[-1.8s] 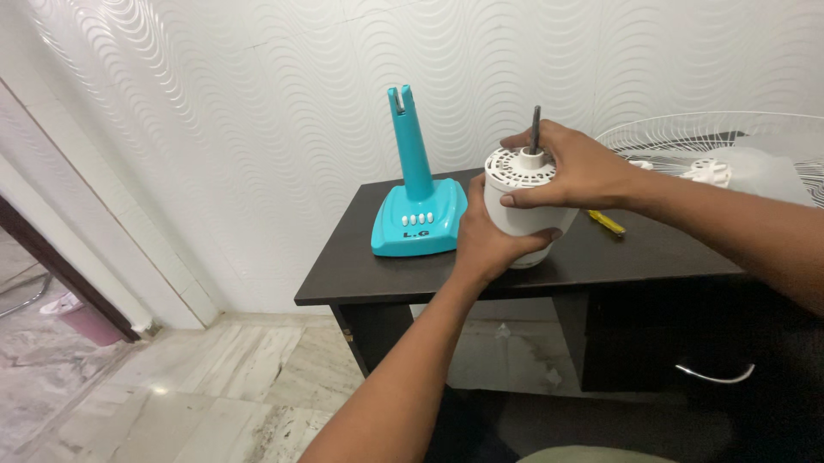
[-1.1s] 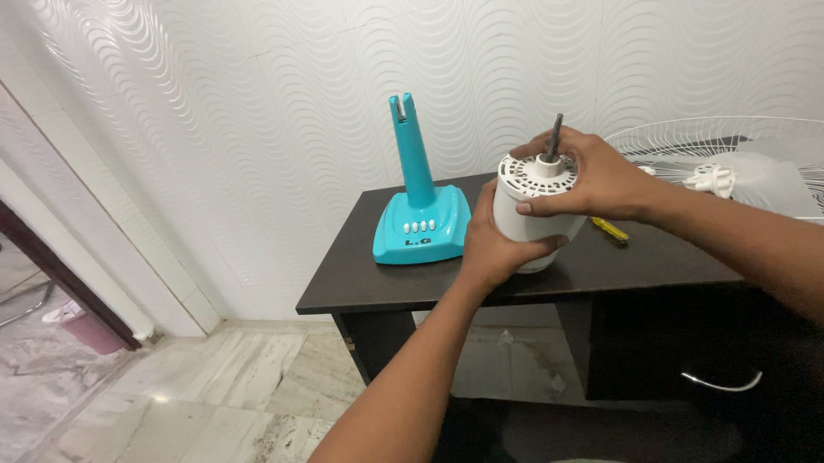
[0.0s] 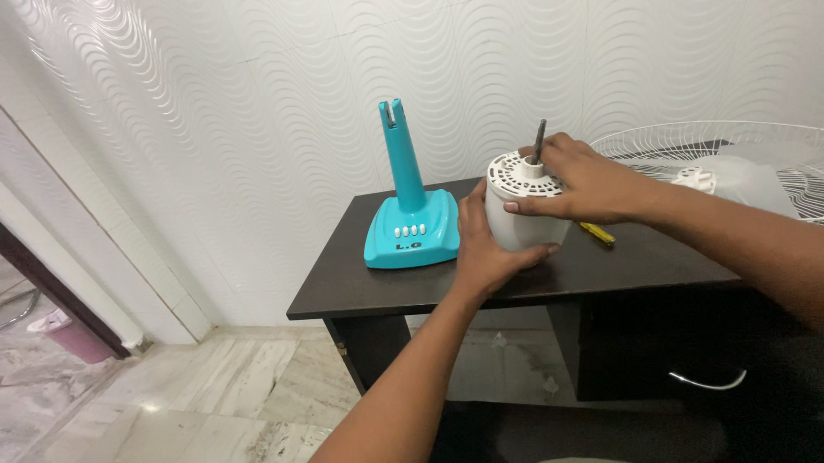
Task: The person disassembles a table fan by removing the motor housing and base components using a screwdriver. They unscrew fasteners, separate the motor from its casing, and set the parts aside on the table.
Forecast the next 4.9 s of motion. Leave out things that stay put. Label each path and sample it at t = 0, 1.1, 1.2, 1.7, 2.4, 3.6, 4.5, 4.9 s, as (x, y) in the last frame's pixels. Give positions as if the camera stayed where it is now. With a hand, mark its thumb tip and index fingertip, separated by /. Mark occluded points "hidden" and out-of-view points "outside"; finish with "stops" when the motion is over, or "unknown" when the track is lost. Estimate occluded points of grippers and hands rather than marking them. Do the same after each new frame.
left hand: (551, 248)/(485, 176) (548, 256)/(488, 187) (551, 255)/(488, 186) (550, 254)/(495, 194) (546, 256)/(493, 189) (513, 220)/(488, 169) (483, 206)/(480, 179) (480, 204)/(480, 182)
right hand: (514, 209)/(528, 156) (521, 230)/(531, 155) (524, 234)/(535, 158) (523, 246)/(526, 164) (523, 249)/(520, 163) (543, 192)/(544, 173) (494, 196)/(490, 167) (495, 204)/(489, 170)

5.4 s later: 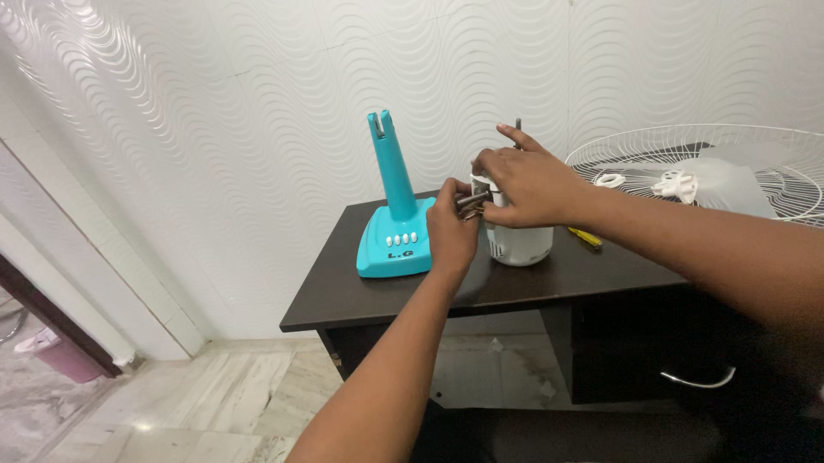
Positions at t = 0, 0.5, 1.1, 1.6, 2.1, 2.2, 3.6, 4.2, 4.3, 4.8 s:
white fan motor housing: (519, 229) (518, 227) (510, 206) (516, 210) (513, 214) (513, 212) (502, 208) (510, 223) stops
left hand: (480, 204)/(471, 193) (477, 202)/(469, 196) (468, 200)/(466, 189) (484, 198)/(466, 178) (468, 194)/(474, 189) (471, 196)/(479, 191) (518, 262)/(470, 166) (522, 257)/(488, 187) stops
right hand: (482, 210)/(483, 173) (481, 203)/(480, 178) (521, 202)/(525, 164) (501, 188)/(499, 134) (498, 200)/(498, 155) (496, 199)/(498, 154) (523, 213)/(509, 163) (570, 232)/(586, 217) (581, 254)/(600, 244) (578, 239)/(600, 245)

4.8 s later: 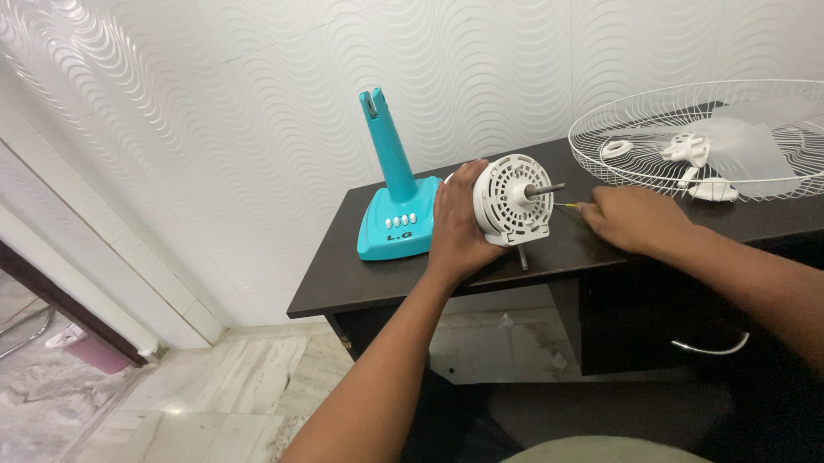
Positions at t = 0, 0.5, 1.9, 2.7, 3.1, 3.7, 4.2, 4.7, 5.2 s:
white fan motor housing: (510, 199) (507, 201) (508, 203) (515, 180) (507, 185) (511, 183) (521, 185) (534, 193) (531, 198)
yellow screwdriver: (574, 206) (560, 135) (544, 92) (512, 109) (486, 113) (487, 111) (523, 120) (532, 104) (505, 121)
left hand: (520, 237)/(482, 163) (519, 239)/(481, 163) (520, 236)/(483, 167) (538, 210)/(490, 147) (519, 203)/(476, 147) (517, 202)/(485, 148) (482, 193)/(487, 179) (504, 184)/(504, 170) (487, 180)/(491, 179)
right hand: (582, 212)/(606, 216) (547, 152)/(539, 143) (577, 130)/(537, 122) (494, 174)/(491, 133) (474, 158)/(478, 133) (480, 147)/(489, 132) (503, 146)/(509, 123) (520, 162)/(516, 131) (505, 181)/(500, 141)

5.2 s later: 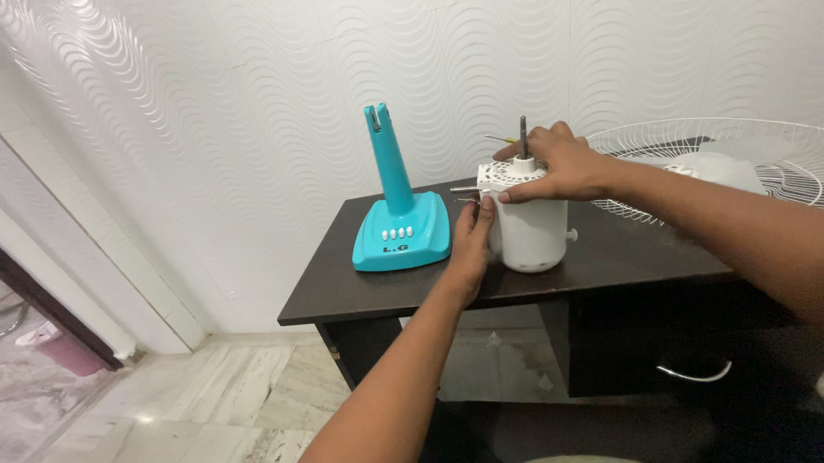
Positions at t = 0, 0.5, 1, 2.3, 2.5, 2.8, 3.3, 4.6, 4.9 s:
yellow screwdriver: (510, 140) (508, 144) (512, 143) (475, 159) (487, 150) (481, 160) (531, 157) (559, 142) (553, 155)
left hand: (488, 196)/(490, 195) (499, 200)/(487, 193) (510, 206)/(487, 182) (537, 256)/(489, 190) (539, 252)/(492, 187) (538, 248)/(493, 190) (530, 241)/(467, 196) (545, 218)/(502, 163) (513, 232)/(503, 158)
right hand: (506, 199)/(501, 160) (511, 206)/(501, 165) (518, 221)/(502, 170) (498, 217)/(482, 188) (500, 208)/(485, 185) (491, 194)/(481, 182) (522, 173)/(507, 160) (541, 228)/(540, 174) (540, 217)/(539, 174)

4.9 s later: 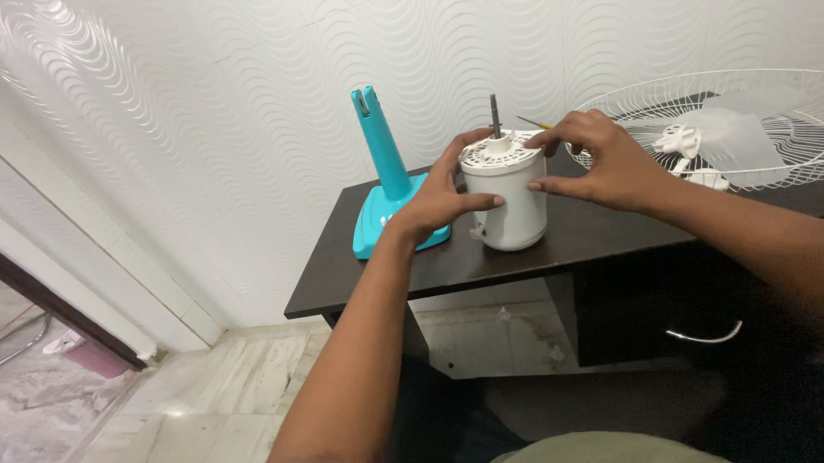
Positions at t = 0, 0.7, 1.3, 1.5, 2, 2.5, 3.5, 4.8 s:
yellow screwdriver: (543, 126) (619, 48) (574, 46) (567, 63) (561, 64) (552, 63) (545, 73) (580, 120)
left hand: (505, 209)/(492, 133) (530, 192)/(480, 152) (537, 201)/(487, 150) (538, 201)/(487, 151) (538, 198)/(488, 149) (532, 194)/(486, 151) (526, 194)/(486, 150) (544, 220)/(491, 167)
right hand: (534, 192)/(530, 147) (601, 64)/(583, 77) outside/(583, 63) (569, 17)/(585, 82) (559, 18)/(577, 79) (550, 21)/(564, 78) (552, 28)/(554, 84) (541, 135)/(540, 152)

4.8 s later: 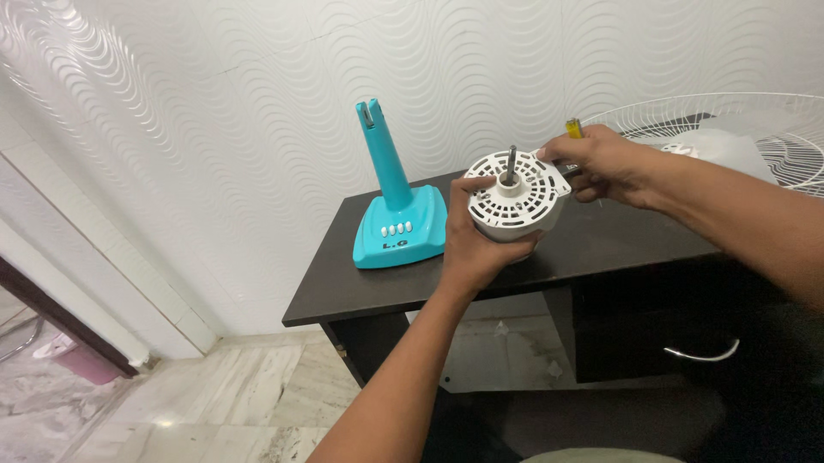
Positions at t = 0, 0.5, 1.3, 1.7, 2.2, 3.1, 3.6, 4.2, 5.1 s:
white fan motor housing: (515, 201) (510, 198) (504, 203) (510, 203) (512, 205) (521, 195) (554, 149) (525, 99) (480, 156)
yellow screwdriver: (578, 139) (570, 134) (543, 137) (535, 178) (542, 190) (581, 180) (597, 208) (570, 79) (566, 157)
left hand: (542, 236)/(491, 182) (537, 227)/(488, 179) (528, 216)/(475, 162) (533, 241)/(461, 151) (535, 243)/(490, 172) (525, 245)/(450, 175) (507, 221)/(465, 172) (495, 205)/(461, 167) (511, 179)/(457, 149)
right hand: (539, 152)/(539, 168) (530, 150)/(536, 157) (517, 147)/(534, 158) (540, 238)/(492, 150) (534, 238)/(505, 148) (543, 192)/(557, 159) (604, 129)/(569, 168) (531, 116)/(554, 60) (540, 141)/(552, 123)

